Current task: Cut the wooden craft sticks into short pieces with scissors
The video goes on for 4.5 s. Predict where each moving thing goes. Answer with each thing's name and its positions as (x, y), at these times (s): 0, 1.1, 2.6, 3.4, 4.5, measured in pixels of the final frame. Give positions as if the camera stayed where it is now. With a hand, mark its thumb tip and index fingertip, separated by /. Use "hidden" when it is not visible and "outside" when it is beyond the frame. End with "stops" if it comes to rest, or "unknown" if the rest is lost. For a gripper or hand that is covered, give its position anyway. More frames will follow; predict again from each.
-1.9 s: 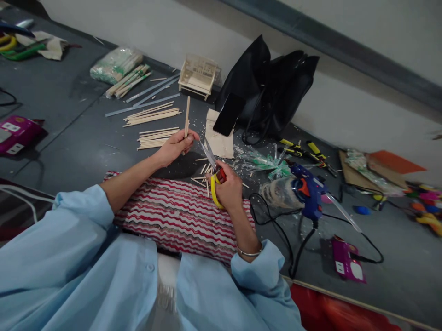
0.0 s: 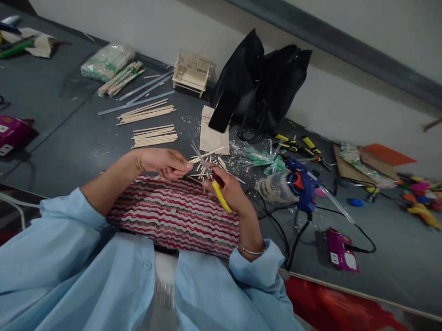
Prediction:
yellow and red handled scissors: (211, 176) (212, 170) (210, 172) (208, 170) (236, 168)
long wooden craft stick: (206, 154) (210, 150) (210, 150) (208, 150) (183, 161)
short wooden stick: (193, 161) (191, 144) (192, 150) (194, 151) (197, 157)
left hand: (195, 166)/(172, 171) (199, 155)/(189, 158) (200, 153)/(193, 159) (199, 153)/(193, 158) (196, 166)/(196, 168)
right hand: (203, 182)/(201, 163) (213, 180)/(207, 163) (209, 182)/(205, 164) (209, 181)/(205, 166) (219, 165)/(222, 160)

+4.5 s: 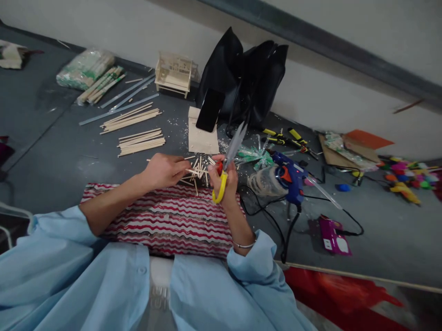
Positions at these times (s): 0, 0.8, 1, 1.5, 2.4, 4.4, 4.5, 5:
yellow and red handled scissors: (226, 166) (207, 168) (224, 163) (207, 169) (202, 174) (208, 167) stops
long wooden craft stick: (173, 165) (171, 170) (173, 167) (178, 155) (179, 158) hidden hidden hidden
short wooden stick: (186, 159) (186, 158) (182, 153) (174, 148) (176, 156) hidden hidden hidden
left hand: (186, 168)/(187, 170) (183, 170)/(181, 173) (189, 159)/(186, 164) (188, 153)/(187, 155) (187, 158)/(188, 161) (154, 138)/(158, 138) (149, 134)/(154, 133) (128, 125)/(127, 126)
right hand: (209, 165)/(211, 159) (209, 171)/(206, 162) (217, 163)/(217, 158) (198, 172)/(201, 159) (198, 176)/(197, 162) (203, 169)/(204, 163) stops

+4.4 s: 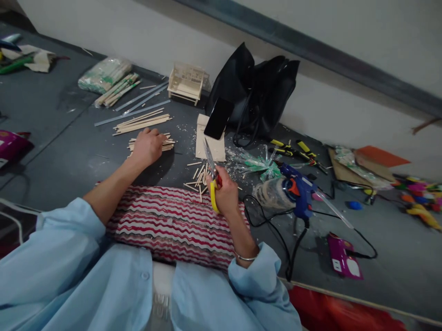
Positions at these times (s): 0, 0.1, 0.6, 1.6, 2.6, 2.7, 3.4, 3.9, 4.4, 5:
long wooden craft stick: hidden hidden hidden (147, 103) (175, 130) (176, 128) (173, 127) (176, 130) stops
left hand: (162, 142)/(166, 142) (158, 138)/(162, 137) (139, 128)/(137, 128) (136, 121)/(137, 121) (187, 144)/(188, 146) (186, 141)/(186, 147) (179, 135)/(180, 146) (182, 142)/(180, 152) stops

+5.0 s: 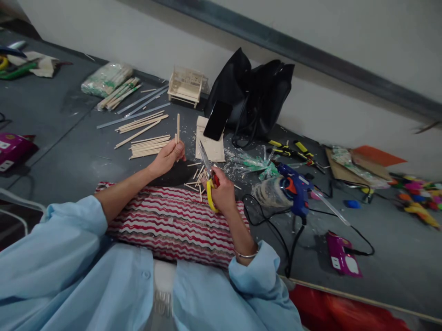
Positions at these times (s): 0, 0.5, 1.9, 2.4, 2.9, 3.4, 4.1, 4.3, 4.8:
short wooden stick: (176, 140) (185, 139) (195, 161) (196, 161) (194, 161) stops
long wooden craft stick: (178, 131) (190, 133) (208, 160) stops
left hand: (183, 144)/(180, 153) (190, 145)/(181, 154) (189, 166)/(188, 167) (192, 166)/(189, 167) (193, 163)/(193, 166) stops
right hand: (203, 177)/(205, 170) (205, 177)/(208, 167) (207, 190)/(204, 166) stops

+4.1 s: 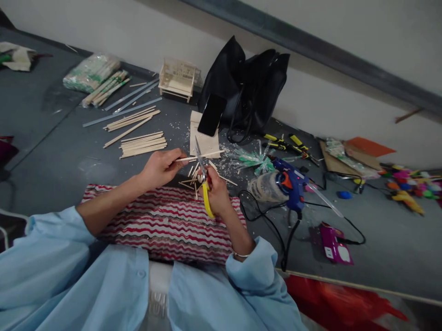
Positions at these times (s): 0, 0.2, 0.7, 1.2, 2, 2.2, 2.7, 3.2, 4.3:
yellow and red handled scissors: (204, 174) (204, 174) (203, 174) (205, 173) (219, 172) (224, 171) (216, 174) (218, 170) (202, 177)
long wooden craft stick: (202, 155) (203, 155) (202, 156) (203, 155) (193, 170) (186, 173) (190, 174) (186, 160) hidden
left hand: (187, 161)/(185, 163) (187, 160)/(186, 162) (186, 161)/(186, 162) (186, 160)/(188, 160) (182, 169)/(187, 169) (184, 172)/(186, 173) (183, 173)/(188, 174) (188, 159)/(190, 160) (188, 162)/(188, 166)

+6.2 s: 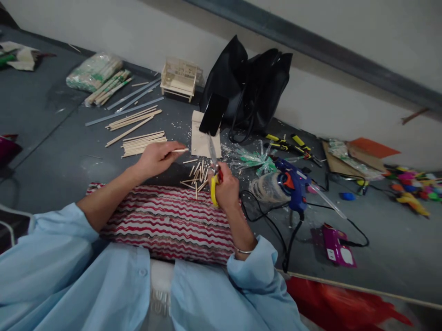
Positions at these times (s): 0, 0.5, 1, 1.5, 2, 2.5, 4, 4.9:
yellow and red handled scissors: (215, 169) (215, 167) (230, 172) (221, 181) stops
short wooden stick: (180, 151) (186, 132) (190, 118) (196, 114) (199, 117) (199, 117) (226, 134) (210, 175)
left hand: (181, 150)/(183, 150) (156, 137)/(162, 135) (190, 125)/(193, 129) (198, 119)/(202, 119) (199, 122)/(205, 118) (199, 123)/(205, 118) (221, 143)/(228, 147) (211, 178)/(218, 179)
right hand: (210, 173)/(210, 166) (212, 173)/(212, 165) (225, 173)/(234, 164) (223, 140)/(227, 127) (218, 132)/(220, 120) (218, 131)/(220, 120) (222, 139)/(218, 120) (220, 137)/(213, 121)

